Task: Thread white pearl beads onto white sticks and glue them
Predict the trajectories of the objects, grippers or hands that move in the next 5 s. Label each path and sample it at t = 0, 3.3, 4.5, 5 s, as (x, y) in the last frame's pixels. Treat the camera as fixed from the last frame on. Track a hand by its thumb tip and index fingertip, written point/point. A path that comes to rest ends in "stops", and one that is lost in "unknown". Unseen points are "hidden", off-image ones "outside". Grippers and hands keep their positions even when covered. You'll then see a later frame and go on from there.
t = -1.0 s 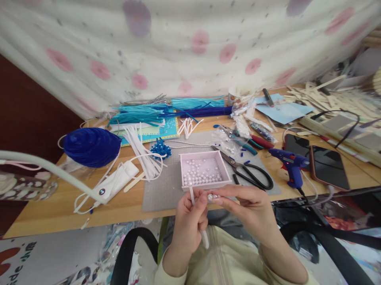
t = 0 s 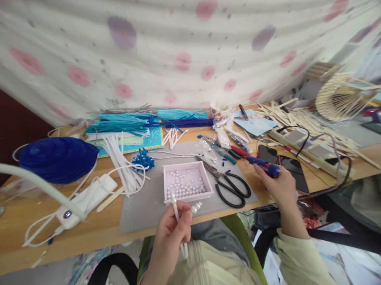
white pipe-cleaner stick with pearl beads: (180, 222) (163, 214) (164, 215) (168, 216)
left hand: (190, 211)/(189, 211) (171, 201)/(174, 205) (171, 201)/(178, 207) (177, 207)/(184, 213)
right hand: (256, 166)/(264, 174) (271, 166)/(283, 159) (191, 183)/(193, 186) (192, 198)/(193, 195)

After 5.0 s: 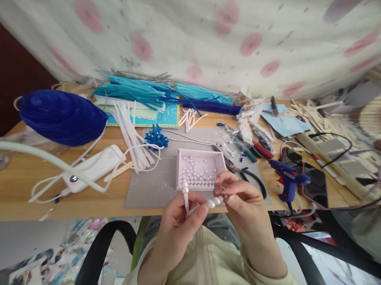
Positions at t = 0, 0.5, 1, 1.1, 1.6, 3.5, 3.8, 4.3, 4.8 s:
white pipe-cleaner stick with pearl beads: (192, 209) (190, 207) (191, 210) (191, 210) (187, 211) (204, 236) (210, 240) stops
left hand: (205, 203)/(205, 207) (203, 200)/(203, 205) (204, 203)/(204, 207) (204, 203)/(204, 207) (200, 197)/(199, 200) (228, 233)/(219, 230) (237, 239)/(226, 235) (235, 238)/(225, 234) (231, 237)/(222, 233)
right hand: (225, 197)/(226, 193) (234, 186)/(223, 183) (256, 200)/(223, 196) (262, 201)/(226, 196) (327, 213)/(292, 211) unknown

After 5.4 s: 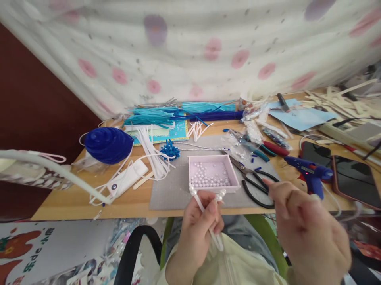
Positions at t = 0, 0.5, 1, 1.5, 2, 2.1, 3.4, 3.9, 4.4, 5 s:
white pipe-cleaner stick with pearl beads: (208, 218) (213, 206) (219, 200) (227, 195) (223, 193) (223, 193) (197, 129) hidden hidden hidden
left hand: (215, 201)/(217, 204) (220, 185)/(217, 183) (225, 184)/(217, 181) (224, 183)/(225, 179) (224, 176)/(227, 177) (225, 176)/(226, 178) (205, 122)/(201, 122) unknown
right hand: (299, 195)/(286, 222) (213, 205)/(207, 201) (219, 203)/(215, 212) (237, 205)/(230, 213) (224, 199)/(214, 216) (223, 200)/(214, 217) unknown

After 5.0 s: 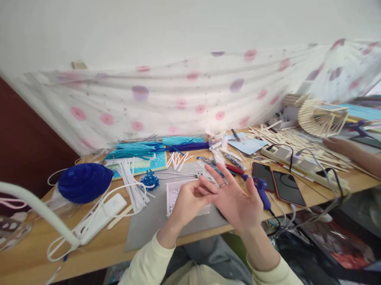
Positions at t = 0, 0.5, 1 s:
left hand: (220, 198)/(213, 192) (153, 169)/(157, 170) (133, 175)/(130, 171)
right hand: (248, 173)/(219, 164) (249, 178)/(245, 177) unknown

